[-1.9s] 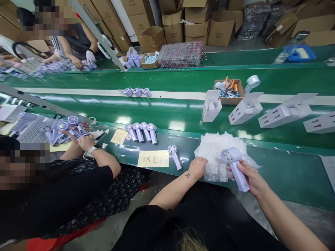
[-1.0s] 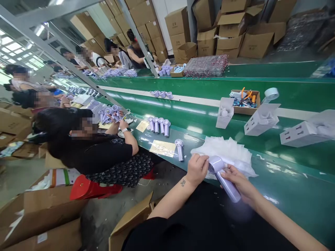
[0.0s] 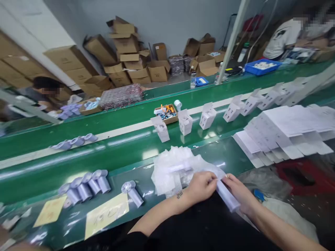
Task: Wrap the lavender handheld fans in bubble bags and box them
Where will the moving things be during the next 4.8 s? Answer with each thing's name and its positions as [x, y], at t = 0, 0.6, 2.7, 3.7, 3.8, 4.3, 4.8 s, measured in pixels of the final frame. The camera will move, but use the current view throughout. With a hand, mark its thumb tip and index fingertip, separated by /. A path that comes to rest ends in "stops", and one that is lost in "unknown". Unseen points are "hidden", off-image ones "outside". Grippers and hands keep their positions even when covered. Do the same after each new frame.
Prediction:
lavender handheld fan: [213, 176] [235, 164] hidden hidden hidden hidden hidden
lavender handheld fan: [132, 193] [132, 193] [132, 195] [186, 178] [187, 191] [173, 205] [181, 202]
clear bubble bag: [210, 173] [234, 164] [161, 135] hidden hidden hidden hidden
clear bubble bag: hidden hidden hidden [168, 183] [167, 186] [157, 189] [161, 181]
left hand: [214, 179]/[216, 180] [233, 171]/[232, 163] [136, 190]/[132, 196] [161, 192]/[163, 191] [160, 189]/[162, 190] [150, 195]/[153, 195] [162, 208]/[169, 205]

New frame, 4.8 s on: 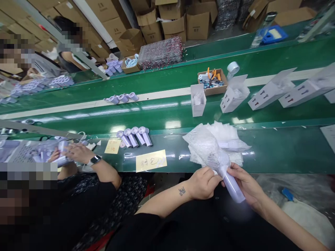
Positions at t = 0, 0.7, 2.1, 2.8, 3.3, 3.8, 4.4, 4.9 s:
lavender handheld fan: [229, 178] [323, 191] [319, 127] [324, 129] [303, 139] hidden hidden hidden
lavender handheld fan: hidden hidden [191, 158] [191, 158] [191, 158] [167, 153] [183, 145] [229, 149]
clear bubble bag: [210, 152] [304, 172] [308, 127] [316, 129] [298, 139] [207, 106] hidden hidden
small white product box: hidden hidden [254, 142] [254, 137] [262, 137] [195, 108] [190, 102] [190, 102]
left hand: [214, 177]/[220, 176] [310, 171]/[306, 172] [303, 124]/[296, 124] [322, 135]/[316, 137] [319, 161]/[311, 150] [172, 156]/[165, 155] [186, 152]/[190, 154] [194, 156]/[196, 153]
right hand: [227, 169]/[228, 165] outside [297, 148]/[300, 141] [297, 146]/[307, 132] unknown

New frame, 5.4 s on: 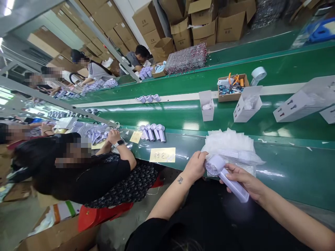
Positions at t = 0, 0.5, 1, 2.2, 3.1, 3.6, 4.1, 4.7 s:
lavender handheld fan: [226, 177] [282, 199] outside outside outside outside outside outside
clear bubble bag: [214, 162] [242, 167] [252, 162] [302, 153] [308, 170] outside outside outside
left hand: [203, 161]/[208, 154] [237, 163]/[232, 161] [250, 155]/[247, 148] [277, 171]/[279, 171] [329, 194]/[334, 194] outside outside/[334, 174] outside/[319, 142]
right hand: [225, 176]/[218, 165] [263, 183]/[252, 168] [318, 207]/[285, 167] [331, 194]/[322, 187] [325, 189]/[330, 190] outside outside unknown

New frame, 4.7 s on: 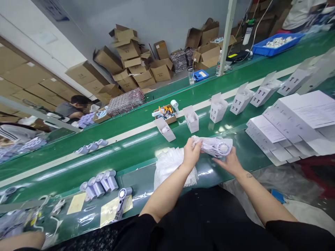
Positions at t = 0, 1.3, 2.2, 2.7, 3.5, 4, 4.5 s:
lavender handheld fan: [122, 202] [121, 201] [168, 177] [159, 203] [180, 194] [206, 182] [222, 171]
clear bubble bag: [211, 146] [148, 139] hidden hidden hidden hidden hidden
clear bubble bag: hidden hidden [167, 183] [159, 198] [174, 164] [196, 161] [210, 168]
left hand: [199, 141]/[197, 143] [125, 204]/[117, 205] [159, 196]/[162, 190] [156, 195]/[158, 197] [166, 183]/[168, 181] [196, 179]/[198, 177] [215, 167]/[217, 166]

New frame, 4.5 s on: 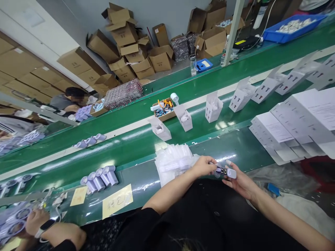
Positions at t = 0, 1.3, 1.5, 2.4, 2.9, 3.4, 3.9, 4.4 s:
lavender handheld fan: [223, 172] [216, 161] [197, 152] [210, 151] hidden hidden hidden hidden
lavender handheld fan: [110, 174] [110, 174] [110, 174] [110, 174] [110, 174] [110, 177] [147, 168] [173, 193]
clear bubble bag: [210, 167] [215, 161] [196, 151] [210, 151] [151, 132] hidden hidden hidden
small white product box: hidden [309, 135] [283, 139] [214, 150] [160, 128] [173, 120] stops
left hand: [216, 167]/[218, 166] [208, 150]/[204, 149] [186, 143]/[185, 143] [217, 170]/[213, 156] [165, 186]/[161, 177] [117, 180]/[114, 183] [149, 184]/[155, 180] [163, 189]/[164, 191]
right hand: [226, 169]/[227, 164] [322, 133]/[332, 139] unknown

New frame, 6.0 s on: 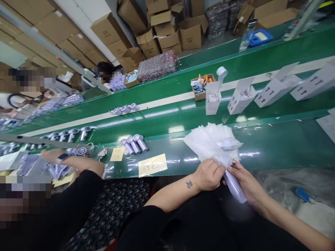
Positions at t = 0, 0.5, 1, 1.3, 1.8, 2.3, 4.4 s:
lavender handheld fan: [232, 182] [285, 182] outside [330, 156] [313, 131] [302, 117] hidden
lavender handheld fan: [140, 142] [140, 142] [140, 142] [140, 142] [140, 142] [140, 142] [210, 139]
clear bubble bag: [214, 150] [263, 154] [333, 161] [320, 157] [303, 131] [295, 116] hidden
small white product box: hidden hidden hidden hidden outside [307, 128] [209, 96]
left hand: [221, 171]/[224, 169] [268, 168]/[271, 170] [330, 183]/[327, 147] [314, 156]/[314, 158] [291, 121]/[279, 123] [293, 112]/[278, 111] [211, 159]/[206, 153]
right hand: [226, 167]/[227, 160] [282, 171]/[285, 177] outside outside [334, 141]/outside [294, 138]/[295, 129] [201, 134]/[202, 134]

